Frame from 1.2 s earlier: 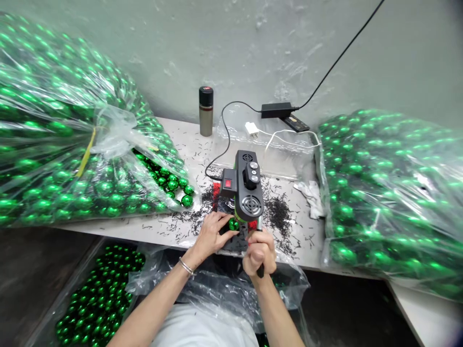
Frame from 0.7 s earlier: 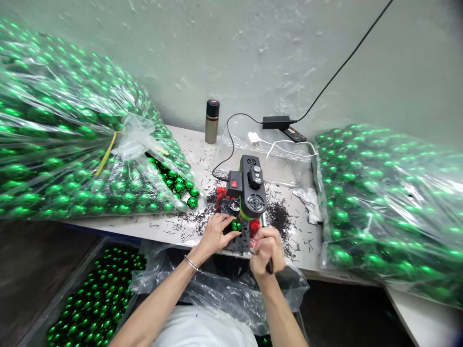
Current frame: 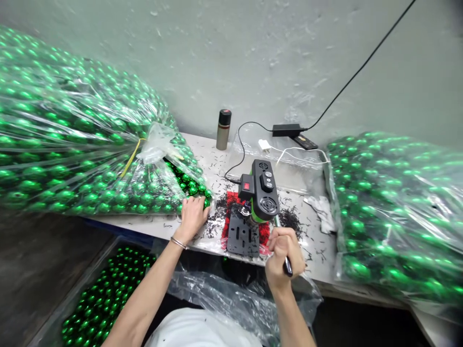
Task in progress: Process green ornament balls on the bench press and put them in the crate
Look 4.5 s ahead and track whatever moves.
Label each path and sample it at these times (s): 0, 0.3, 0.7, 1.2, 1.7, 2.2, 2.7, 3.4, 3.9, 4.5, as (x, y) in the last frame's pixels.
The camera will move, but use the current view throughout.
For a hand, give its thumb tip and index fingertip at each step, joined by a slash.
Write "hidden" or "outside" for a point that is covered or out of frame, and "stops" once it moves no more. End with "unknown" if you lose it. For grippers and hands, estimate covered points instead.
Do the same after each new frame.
press lever with black grip: (287, 264) (286, 265) (285, 265) (284, 267) (283, 267) (273, 268) (272, 265) (290, 262) stops
green ornament ball: (206, 202) (212, 208) (240, 224) (246, 230) (248, 230) (248, 230) (247, 228) (225, 268) hidden hidden
green ornament ball: hidden hidden (204, 204) (204, 204) (204, 204) (204, 204) (204, 204) (204, 204) (224, 215) (243, 229)
left hand: (208, 205)/(206, 199) (212, 207)/(214, 201) (242, 228)/(240, 220) (246, 234)/(246, 223) (246, 234)/(246, 225) (248, 234)/(247, 225) (248, 234)/(247, 224) (208, 204)/(208, 198) (226, 216)/(226, 208) (245, 233)/(245, 222)
right hand: (280, 238)/(270, 253) (279, 239)/(270, 254) (277, 240)/(269, 254) (275, 242)/(267, 253) (274, 244)/(266, 253) (270, 252)/(261, 255) (271, 249)/(262, 255) (280, 236)/(274, 253) stops

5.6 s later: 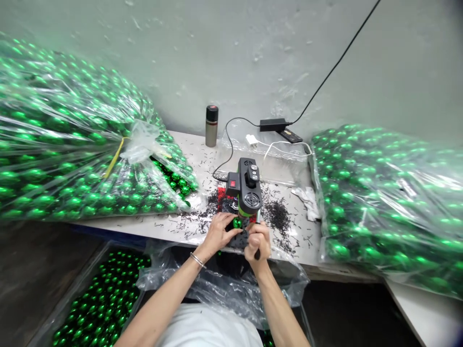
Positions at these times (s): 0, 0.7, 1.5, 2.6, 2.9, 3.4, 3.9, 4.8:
press lever with black grip: (257, 252) (277, 246) (273, 249) (261, 255) (259, 253) (278, 248) (278, 250) (274, 247)
green ornament ball: (237, 223) (220, 290) hidden hidden hidden hidden hidden hidden
green ornament ball: hidden hidden (220, 213) (237, 223) (237, 223) (221, 237) hidden hidden
left hand: (241, 229)/(239, 218) (223, 236)/(218, 220) (221, 214)/(220, 207) (240, 228)/(238, 218) (240, 228)/(238, 218) (223, 244)/(222, 231) (226, 287)/(230, 257) (192, 194)/(189, 199)
right hand: (255, 239)/(248, 244) (268, 222)/(262, 240) (265, 225)/(259, 241) (260, 240)/(251, 244) (257, 238)/(250, 245) (269, 222)/(263, 240) (267, 227)/(262, 242) (266, 226)/(260, 241)

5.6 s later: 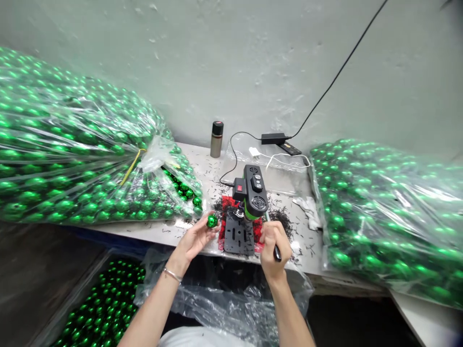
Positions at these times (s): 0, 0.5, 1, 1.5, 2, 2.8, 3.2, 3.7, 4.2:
press lever with black grip: (276, 252) (276, 254) (275, 254) (266, 257) (263, 257) (277, 251) (277, 252) stops
green ornament ball: (212, 222) (230, 224) (241, 229) (242, 230) (242, 231) hidden hidden hidden hidden
green ornament ball: hidden hidden hidden hidden hidden hidden (203, 202) (233, 227) (243, 229)
left hand: (210, 219)/(213, 209) (233, 228)/(232, 219) (242, 234)/(241, 224) (245, 236)/(244, 225) (246, 235)/(244, 225) (201, 200)/(199, 201) (203, 201)/(204, 196) (237, 229)/(232, 218) (241, 234)/(241, 224)
right hand: (268, 231)/(263, 245) (267, 232)/(262, 246) (267, 234)/(261, 247) (263, 242)/(255, 248) (261, 243)/(254, 250) (270, 229)/(264, 245) (270, 231)/(263, 245) stops

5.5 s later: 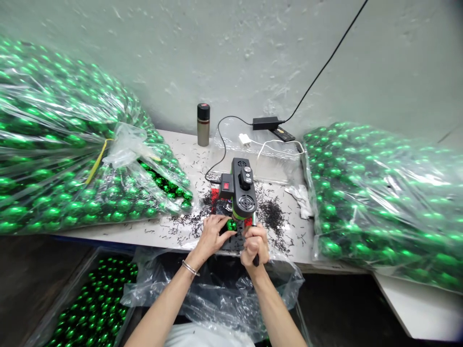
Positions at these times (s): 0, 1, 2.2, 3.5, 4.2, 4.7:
press lever with black grip: (255, 257) (268, 254) (274, 247) (250, 255) (267, 253) (271, 234)
green ornament ball: (231, 226) (205, 270) hidden hidden hidden hidden
green ornament ball: hidden hidden (230, 226) (232, 228) (205, 286) hidden
green ornament ball: hidden hidden (188, 203) (188, 203) (184, 200) (194, 214)
left hand: (233, 230)/(232, 220) (192, 195)/(191, 196) (233, 227)/(228, 217) (234, 227)/(231, 220) (188, 200)/(188, 195) (200, 215)/(195, 204)
right hand: (253, 243)/(244, 248) (259, 230)/(253, 247) (263, 222)/(259, 242) (246, 240)/(240, 247) (260, 230)/(251, 246) (254, 230)/(274, 215)

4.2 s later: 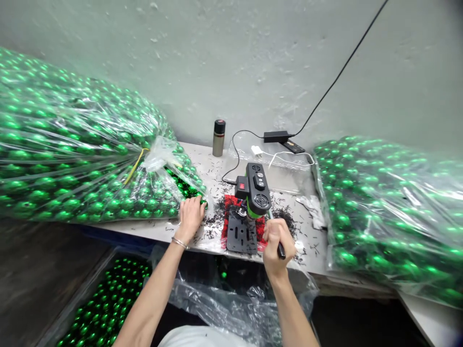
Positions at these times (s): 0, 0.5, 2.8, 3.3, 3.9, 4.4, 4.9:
press lever with black grip: (280, 250) (284, 234) (284, 234) (284, 234) (283, 233) (283, 234) (275, 257)
green ornament ball: (203, 202) (212, 214) (202, 199) (201, 199) (235, 222) (246, 228) (245, 226)
left hand: (205, 203)/(205, 199) (217, 216)/(212, 206) (206, 198)/(204, 200) (206, 202)/(205, 192) (237, 224)/(232, 218) (246, 232)/(244, 223) (247, 233)/(245, 224)
right hand: (273, 228)/(265, 243) (268, 229)/(286, 217) (325, 286)/(342, 279) (285, 263)/(285, 256) (281, 253)/(283, 241) (285, 256)/(287, 243) (271, 242)/(263, 250)

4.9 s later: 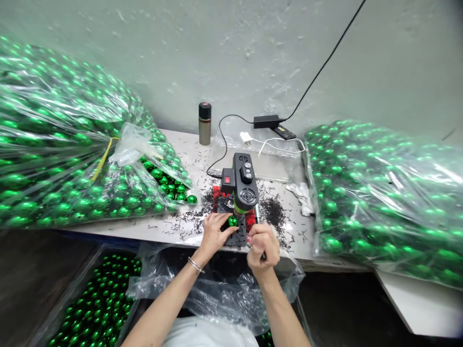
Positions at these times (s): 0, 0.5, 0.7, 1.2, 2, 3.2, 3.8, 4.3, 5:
press lever with black grip: (262, 253) (253, 250) (267, 250) (276, 240) (271, 245) (257, 252) (256, 249) (275, 232) (270, 242)
green ornament ball: (232, 221) (232, 221) (230, 223) (203, 287) hidden hidden hidden hidden hidden
green ornament ball: (192, 200) (192, 200) (192, 200) (192, 199) (211, 218) (233, 221) (234, 219) (229, 226) hidden
left hand: (236, 225)/(234, 216) (236, 226)/(234, 216) (236, 225)/(233, 215) (193, 197)/(194, 195) (213, 219)/(215, 213) (236, 225)/(234, 217) (235, 225)/(234, 216) (233, 236)/(231, 225) (193, 200)/(192, 190)
right hand: (259, 238)/(250, 246) (251, 244)/(245, 248) (263, 237)/(253, 244) (266, 223)/(255, 236) (264, 226)/(254, 237) (254, 240)/(248, 245) (252, 241)/(245, 244) (263, 219)/(256, 227) (260, 223)/(253, 235)

